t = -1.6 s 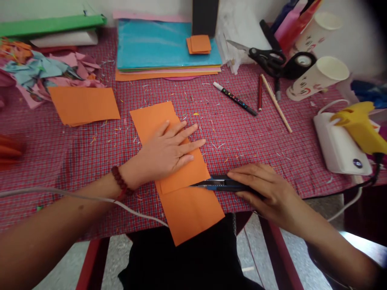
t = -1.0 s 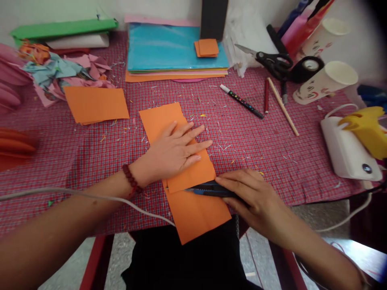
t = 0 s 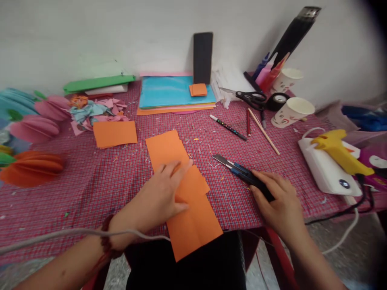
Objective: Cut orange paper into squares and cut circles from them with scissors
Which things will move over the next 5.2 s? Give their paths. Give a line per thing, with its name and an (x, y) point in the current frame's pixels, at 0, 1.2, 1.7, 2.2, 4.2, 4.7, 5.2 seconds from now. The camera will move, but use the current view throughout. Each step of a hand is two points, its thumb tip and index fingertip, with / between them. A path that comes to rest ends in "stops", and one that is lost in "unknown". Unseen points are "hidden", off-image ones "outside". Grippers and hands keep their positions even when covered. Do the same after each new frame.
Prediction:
small folded orange paper: (190, 184) (115, 135) stops
orange paper strip: (183, 190) (179, 188) (183, 180) (179, 180) (183, 172) stops
right hand: (253, 185)/(252, 172) (225, 229)/(216, 211) (217, 220)/(213, 221) (202, 211)/(209, 216) unknown

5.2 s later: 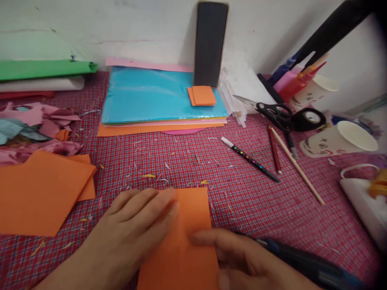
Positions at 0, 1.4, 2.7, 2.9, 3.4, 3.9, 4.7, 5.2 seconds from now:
blue and black utility knife: (299, 259) (299, 259) outside outside outside outside outside outside
orange paper strip: (181, 238) (191, 242) (177, 239) (178, 238) (183, 237) (183, 234) (186, 232) (187, 231)
left hand: (150, 223)/(176, 209) (201, 241)/(180, 212) (200, 210)/(200, 182) (200, 210)/(200, 182) (200, 211)/(203, 184) stops
right hand: (212, 285)/(190, 243) outside outside/(291, 276) outside/(288, 280) outside outside outside outside

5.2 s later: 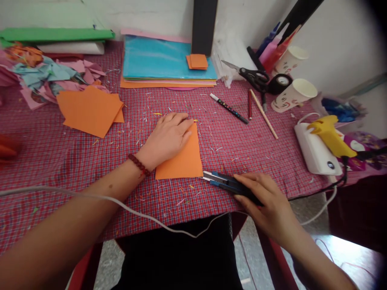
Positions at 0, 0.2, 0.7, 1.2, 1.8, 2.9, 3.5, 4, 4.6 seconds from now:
blue and black utility knife: (230, 184) (222, 187) (218, 186) (213, 184) (205, 187) (252, 167) stops
orange paper rectangle: hidden hidden hidden hidden hidden hidden (179, 160) (183, 163) (185, 190)
left hand: (190, 132)/(194, 121) (190, 132)/(194, 122) (190, 132)/(194, 122) (190, 132)/(195, 122) (190, 132)/(195, 122) (182, 181)/(188, 152) (177, 178)/(179, 152) (157, 180)/(167, 178) (168, 193)/(165, 207)
right hand: (237, 193)/(233, 177) (229, 196)/(227, 181) (224, 193)/(221, 180) (218, 191)/(214, 177) (211, 194)/(206, 181) (198, 176)/(185, 160) (196, 157)/(188, 160) (201, 177)/(193, 177) (217, 198)/(216, 173)

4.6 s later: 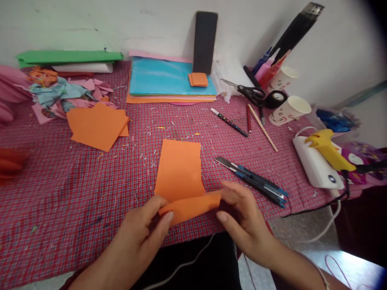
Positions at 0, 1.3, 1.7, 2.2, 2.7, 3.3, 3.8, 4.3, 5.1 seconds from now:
orange paper rectangle: (190, 206) (184, 199) (185, 199) (183, 197) (183, 197) (182, 197) (184, 197) (184, 196) (185, 191)
right hand: (222, 215)/(221, 189) (208, 198)/(197, 195) (208, 200)/(197, 196) (206, 197)/(197, 193) (207, 192)/(197, 190) (204, 191)/(197, 190) (203, 190)/(196, 188) (210, 191)/(204, 185) (254, 187)/(249, 172)

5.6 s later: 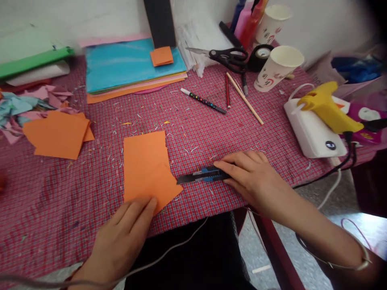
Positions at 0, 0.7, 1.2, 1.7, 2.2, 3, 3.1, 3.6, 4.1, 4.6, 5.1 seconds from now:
blue and black utility knife: (216, 173) (221, 176) (214, 175) (198, 175) (204, 179) (203, 186) (203, 187) (195, 190) (186, 201) (182, 206) (176, 216)
left hand: (141, 217)/(157, 203) (155, 228)/(157, 204) (155, 229)/(158, 205) (147, 210)/(166, 202) (172, 232)/(171, 179) (164, 215)/(170, 178) (159, 192)/(170, 174) (161, 183)/(171, 160) (162, 182)/(171, 160) unknown
right hand: (227, 175)/(214, 166) (233, 180)/(219, 169) (223, 177)/(209, 169) (205, 176)/(191, 171) (213, 184)/(199, 174) (213, 190)/(198, 180) (213, 190)/(197, 179) (205, 195)/(191, 184) (196, 206)/(184, 194) (189, 212)/(179, 200) (188, 220)/(175, 208)

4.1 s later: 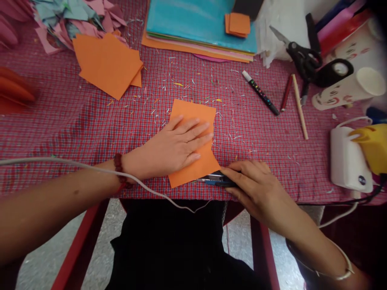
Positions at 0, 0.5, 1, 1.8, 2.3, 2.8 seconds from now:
blue and black utility knife: (221, 179) (215, 182) (208, 188) (248, 168) (272, 156) (272, 156)
orange paper rectangle: (193, 161) (194, 161) (194, 162) (192, 161) (167, 158) (106, 68)
right hand: (230, 186)/(220, 172) (221, 189)/(213, 176) (218, 196)/(208, 181) unknown

